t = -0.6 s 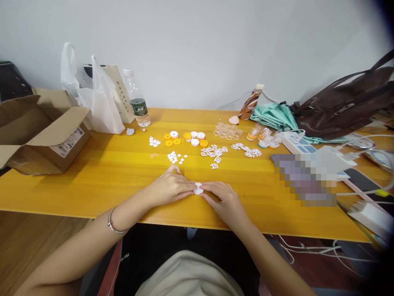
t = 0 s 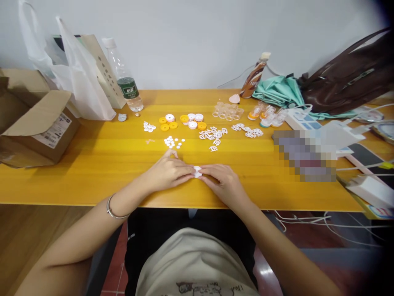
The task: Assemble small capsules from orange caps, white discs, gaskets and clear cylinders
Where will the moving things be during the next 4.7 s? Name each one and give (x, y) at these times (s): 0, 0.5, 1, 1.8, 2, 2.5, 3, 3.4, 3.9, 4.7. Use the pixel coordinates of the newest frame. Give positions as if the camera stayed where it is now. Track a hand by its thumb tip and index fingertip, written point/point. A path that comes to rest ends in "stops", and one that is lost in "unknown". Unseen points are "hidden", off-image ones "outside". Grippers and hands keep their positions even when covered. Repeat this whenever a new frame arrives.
tiny white disc: (183, 140) (183, 140) (183, 140) (183, 140) (183, 140) (183, 140) (183, 140) (192, 139) (197, 149) (206, 170)
left hand: (192, 176)/(198, 173) (194, 178)/(199, 177) (181, 151)/(182, 152) (181, 143)/(182, 144) (188, 148)/(189, 148) (198, 167)/(200, 169) (197, 168)/(199, 170) (187, 143)/(193, 139) (197, 149)/(197, 150) (197, 176)/(203, 166)
right hand: (201, 175)/(197, 173) (199, 176)/(197, 174) (201, 176)/(199, 169) (202, 176)/(200, 167) (202, 176)/(200, 167) (202, 176)/(202, 169) (202, 176)/(202, 171) (201, 176)/(200, 168) (206, 172)/(206, 163) (208, 171)/(205, 169)

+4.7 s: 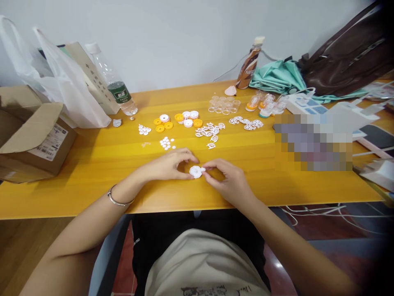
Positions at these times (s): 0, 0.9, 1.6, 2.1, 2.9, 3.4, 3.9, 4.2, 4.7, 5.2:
white round disc base: (195, 172) (196, 171) (199, 172) (201, 171) (202, 166) (202, 166) (205, 162) (205, 162) (204, 163) (207, 166)
orange round cap: (179, 117) (179, 117) (179, 117) (179, 117) (179, 117) (180, 117) (185, 146) (190, 155) (194, 155) (199, 164)
left hand: (194, 177)/(200, 165) (194, 176)/(200, 168) (197, 178)/(204, 171) (198, 177)/(207, 168) (195, 155)/(196, 149) (177, 122)/(184, 118) (181, 147)/(190, 138) (188, 157)/(196, 148) (192, 162)/(197, 151) (201, 173)/(201, 159)
right hand: (206, 171)/(202, 168) (203, 175)/(202, 170) (203, 177)/(206, 167) (203, 174)/(208, 166) (203, 173)/(201, 161) (203, 172)/(202, 160) (205, 169)/(204, 156) (205, 170)/(206, 157) (205, 171)/(205, 158) (204, 173)/(203, 160)

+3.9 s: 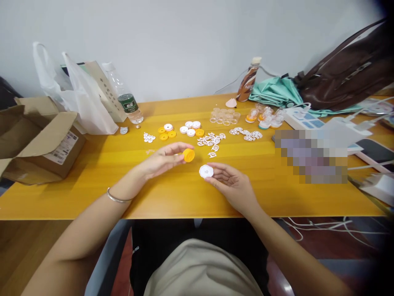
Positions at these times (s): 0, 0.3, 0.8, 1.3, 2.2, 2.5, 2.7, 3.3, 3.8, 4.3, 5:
white round disc base: (206, 171) (206, 171) (206, 172) (208, 175) (207, 178) (207, 179) (207, 179) hidden hidden hidden hidden
orange round cap: (188, 155) (193, 164) (196, 164) (201, 173) (201, 176) (201, 178) (201, 178) (194, 171) stops
left hand: (184, 156)/(192, 147) (191, 166)/(198, 157) (194, 171)/(199, 160) (203, 181)/(203, 168) (206, 185)/(201, 178) (205, 187)/(201, 179) (204, 187)/(203, 176) (194, 178)/(199, 169) (197, 181)/(198, 165) (197, 178)/(197, 169) (196, 166)/(195, 162)
right hand: (206, 178)/(206, 165) (206, 179)/(207, 166) (206, 180)/(206, 167) (205, 181)/(205, 169) (205, 183)/(203, 174) (204, 186)/(203, 175) (204, 185)/(205, 174) (205, 180)/(207, 171) (241, 137)/(239, 136) (234, 136)/(233, 134) (197, 159)/(202, 158)

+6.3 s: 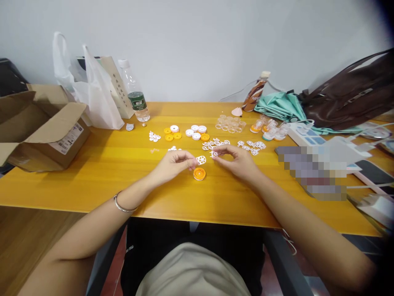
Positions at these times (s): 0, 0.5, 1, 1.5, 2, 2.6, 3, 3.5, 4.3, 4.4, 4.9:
white perforated round gasket: (201, 160) (202, 165) (202, 167) (205, 169) (204, 167) (205, 165) (206, 162) (208, 163) (225, 140) (227, 139) (213, 151)
white cut-out gasket: (214, 154) (204, 164) (204, 167) (206, 168) (205, 166) (206, 164) (208, 162) (209, 163) (225, 140) (227, 139) (213, 151)
left hand: (198, 162)/(197, 165) (200, 166)/(199, 169) (202, 170)/(201, 171) (204, 168)/(200, 172) (201, 167)/(199, 170) (202, 164)/(201, 169) (201, 162)/(201, 168) (203, 166)/(203, 174) (203, 164)/(199, 167) (200, 162)/(198, 165) (203, 148)/(205, 150)
right hand: (213, 157)/(212, 151) (206, 170)/(200, 163) (204, 172)/(202, 167) (203, 172)/(205, 169) (204, 171)/(202, 165) (206, 168)/(203, 162) (208, 166)/(208, 161) (209, 166)/(208, 163) (225, 145)/(224, 133) (227, 143)/(226, 130) (216, 155)/(210, 146)

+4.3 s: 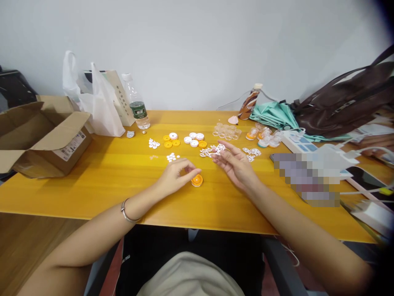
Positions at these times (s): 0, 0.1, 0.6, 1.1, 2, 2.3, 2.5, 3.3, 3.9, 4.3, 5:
white perforated round gasket: (220, 148) (222, 147) (209, 158) (207, 156) (194, 167) (198, 162) (199, 161) (193, 169) stops
white cut-out gasket: (220, 148) (222, 147) (209, 158) (207, 156) hidden hidden hidden hidden hidden hidden hidden
white cut-out gasket: hidden hidden (203, 153) (193, 154) (191, 170) (194, 164) (195, 162) (192, 168) stops
left hand: (200, 170)/(196, 174) (197, 168)/(195, 171) (201, 155)/(203, 157) (191, 155)/(189, 157) (191, 172)/(188, 171) (193, 164)/(193, 160) (195, 166)/(195, 160) (191, 169)/(198, 165) stops
right hand: (221, 152)/(219, 141) (223, 150)/(222, 139) (212, 162)/(207, 153) (209, 158)/(210, 153) (194, 171)/(195, 163) (198, 166)/(201, 159) (199, 165)/(202, 157) (194, 175)/(196, 162) (194, 175)/(197, 163) (194, 175)/(200, 168) (195, 172)/(198, 166)

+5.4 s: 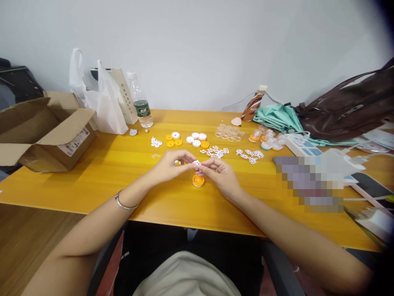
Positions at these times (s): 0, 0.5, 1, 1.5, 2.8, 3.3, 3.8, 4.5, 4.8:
orange round cap: (198, 180) (198, 180) (198, 181) (198, 182) (199, 181) (198, 180) (200, 173) (201, 172) (199, 170)
white perforated round gasket: (196, 164) (195, 164) (197, 175) (199, 176) (200, 177) (199, 177) (203, 169) (203, 167) (203, 165)
clear plastic cylinder: hidden hidden hidden hidden hidden (242, 131) (203, 160) stops
left hand: (198, 166)/(196, 161) (197, 163)/(194, 162) (198, 177)/(198, 175) (200, 178)/(199, 178) (200, 186)/(197, 174) (203, 188)/(199, 178) (206, 179)/(204, 175) (207, 178)/(204, 176) (207, 175)/(203, 175)
right hand: (200, 167)/(202, 165) (201, 167)/(205, 161) (199, 187)/(199, 178) (197, 187)/(199, 179) (244, 136)/(246, 129) (244, 127)/(249, 120) (208, 159)/(209, 151) (207, 164)/(206, 155) (205, 166)/(203, 158)

